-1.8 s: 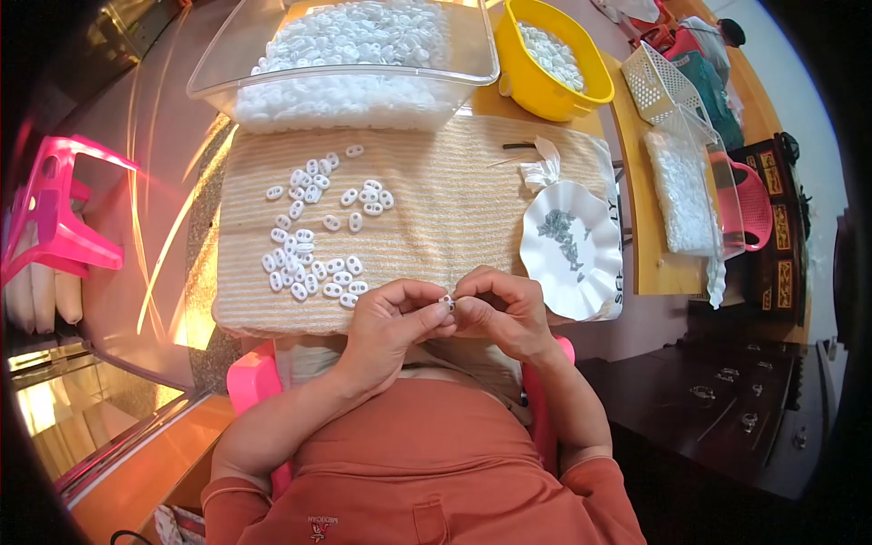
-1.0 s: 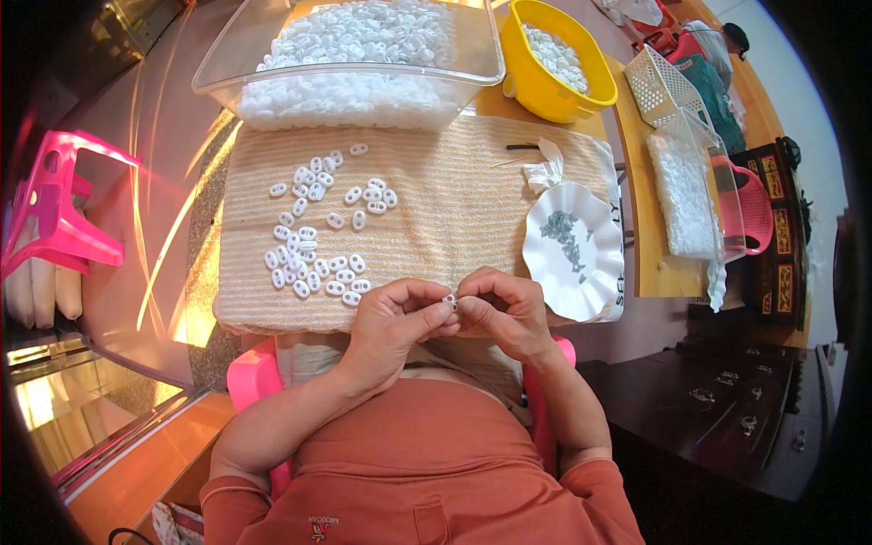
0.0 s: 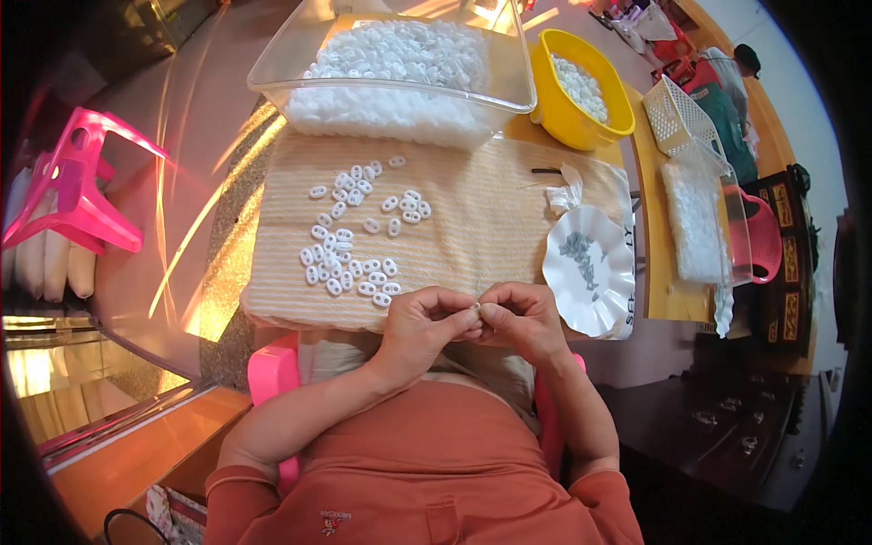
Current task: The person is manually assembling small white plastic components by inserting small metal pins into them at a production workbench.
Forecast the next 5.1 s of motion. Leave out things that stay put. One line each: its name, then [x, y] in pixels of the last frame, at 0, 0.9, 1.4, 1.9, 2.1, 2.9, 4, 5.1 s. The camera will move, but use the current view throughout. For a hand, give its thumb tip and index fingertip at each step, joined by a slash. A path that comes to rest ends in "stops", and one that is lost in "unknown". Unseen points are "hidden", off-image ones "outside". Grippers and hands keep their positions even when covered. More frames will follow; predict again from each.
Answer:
small translucent plastic insert with metal pin: [476, 307] [514, 355] [512, 353] [511, 350] [511, 348] [507, 349] [501, 343] [460, 290]
white oval two-hole plastic shell: [391, 289] [391, 289] [393, 289] [394, 289] [395, 289] hidden hidden [479, 289]
left hand: [470, 314]/[473, 304] [502, 366]/[508, 355] [504, 366]/[513, 351] [504, 363]/[510, 350] [503, 360]/[508, 348] [501, 358]/[504, 350] [492, 349]/[495, 339] [451, 294]/[452, 285]
right hand: [483, 307]/[481, 313] [419, 303]/[414, 288] [405, 297]/[403, 289] [406, 297]/[401, 287] [408, 298]/[403, 285] [419, 311]/[412, 289] [434, 317]/[417, 283] [485, 300]/[475, 275]

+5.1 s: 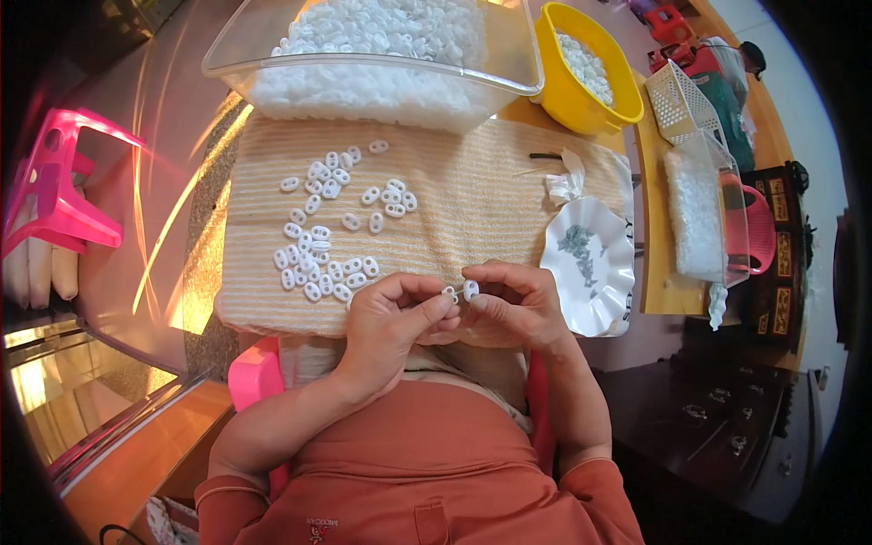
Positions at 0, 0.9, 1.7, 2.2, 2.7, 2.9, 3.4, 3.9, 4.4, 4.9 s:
white oval two-hole plastic shell: [470, 290] [477, 285] [472, 286] [471, 290] [464, 295] [463, 296] [465, 297] [469, 304] [469, 315] [466, 306]
right hand: [476, 301]/[466, 274] [480, 296]/[472, 275] [477, 296]/[468, 268] [478, 302]/[467, 275] [470, 308]/[460, 281] [470, 309]/[459, 282] [470, 310]/[460, 282] [477, 317]/[463, 289] [474, 329]/[464, 302] [469, 324]/[464, 302]

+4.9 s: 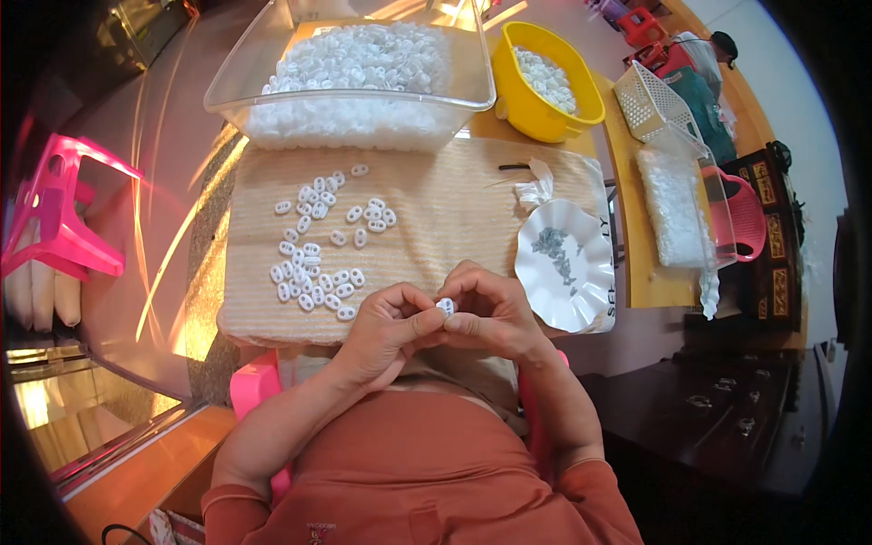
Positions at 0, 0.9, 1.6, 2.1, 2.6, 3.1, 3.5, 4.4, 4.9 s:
white oval two-hole plastic shell: [357, 277] [357, 277] [357, 277] [389, 279] hidden hidden hidden hidden hidden
left hand: [435, 311]/[431, 309] [450, 324]/[451, 320] [486, 392]/[487, 381] [485, 386]/[485, 374] [480, 378]/[484, 368] [480, 375]/[483, 364] [478, 373]/[485, 360] [479, 366]/[485, 354] [481, 364]/[482, 354]
right hand: [449, 323]/[443, 303] [586, 105]/[594, 95] [376, 295]/[368, 269] [391, 287]/[393, 277] [369, 288]/[357, 270] [345, 275]/[321, 265] [345, 272]/[332, 267] [339, 267]/[335, 261] [334, 270]/[338, 270]

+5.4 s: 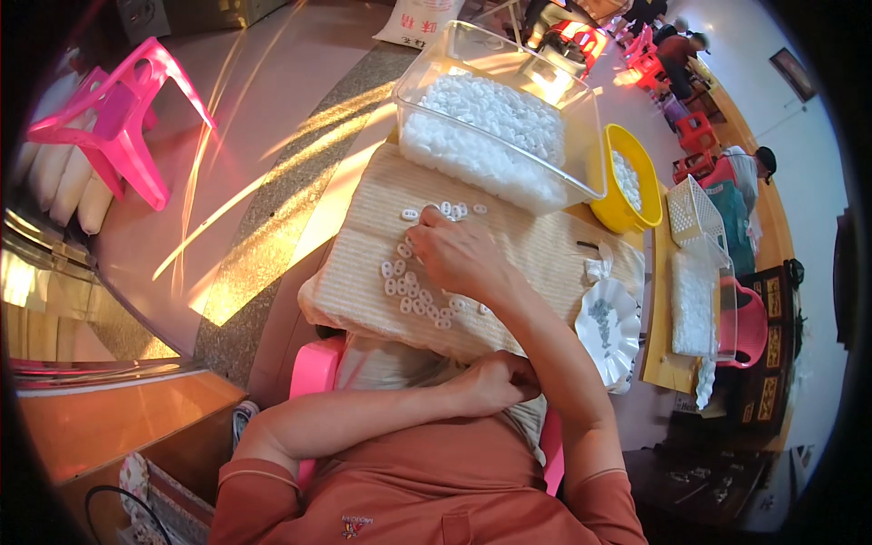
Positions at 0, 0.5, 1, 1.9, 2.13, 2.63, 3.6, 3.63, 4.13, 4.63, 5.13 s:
right hand: [424, 252]/[428, 246] [426, 263]/[427, 255] [446, 248]/[446, 244] [454, 246]/[459, 240] [454, 252]/[463, 248] [462, 255]/[457, 249] [479, 240]/[474, 232] [479, 241]/[474, 232] [489, 258]/[487, 242] [505, 277]/[504, 264] [489, 286]/[488, 273]

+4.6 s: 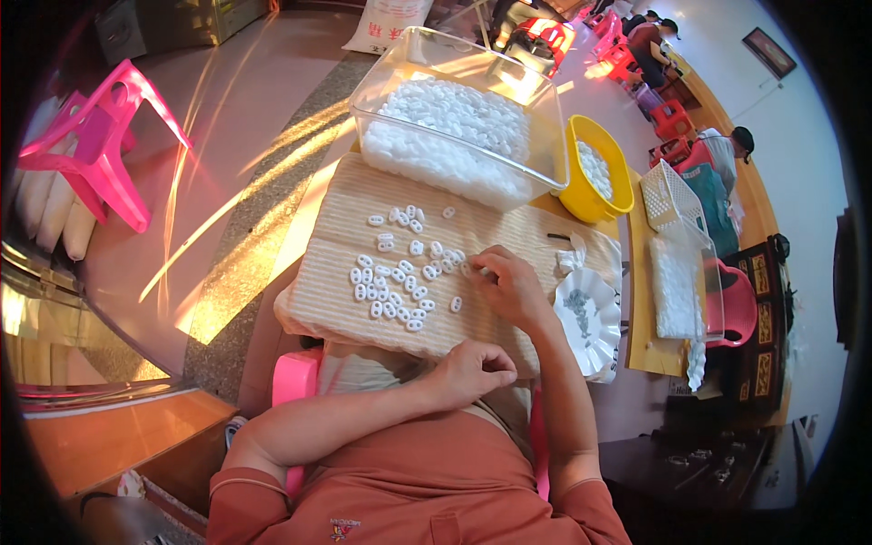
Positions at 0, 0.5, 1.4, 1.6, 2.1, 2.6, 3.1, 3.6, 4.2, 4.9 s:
right hand: [476, 275]/[474, 262] [460, 285]/[459, 273] [424, 317]/[419, 298] [415, 316]/[408, 300] [413, 295]/[406, 283] [397, 289]/[392, 279] [456, 230]/[454, 214] [479, 156]/[473, 141] [431, 138]/[430, 97] [462, 131]/[453, 120]

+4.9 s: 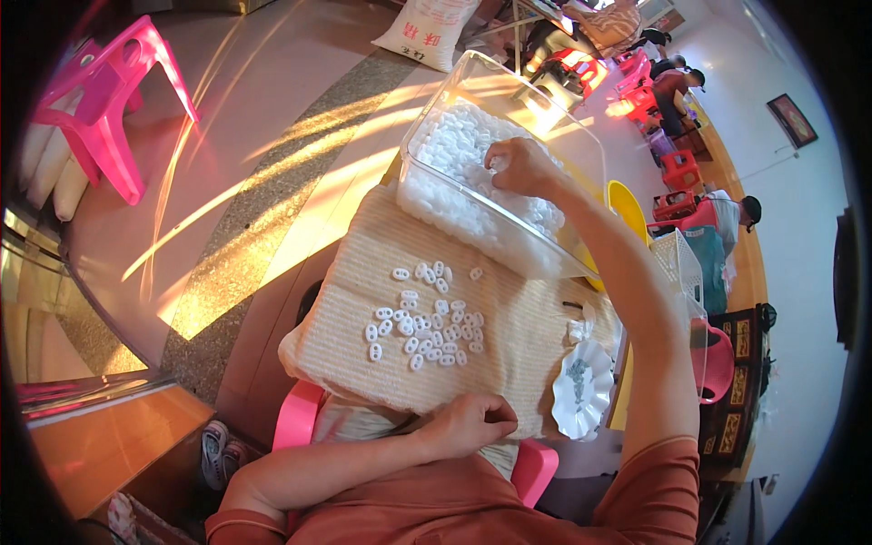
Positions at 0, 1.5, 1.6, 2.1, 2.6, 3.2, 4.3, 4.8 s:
handful of translucent plastic inserts: [499, 163] [473, 304] [473, 304] [460, 310] stops
left hand: [511, 426]/[510, 422] [511, 408]/[510, 407] [509, 407]/[509, 405] [507, 403]/[507, 398] [505, 403]/[505, 395] [511, 433]/[511, 428] [510, 433]/[508, 428] unknown
right hand: [500, 179]/[492, 163] [474, 318]/[465, 298] [475, 320]/[464, 299] [483, 326]/[476, 306] [499, 343]/[499, 326] [479, 367]/[479, 352] [485, 337]/[486, 324] [501, 335]/[498, 325]

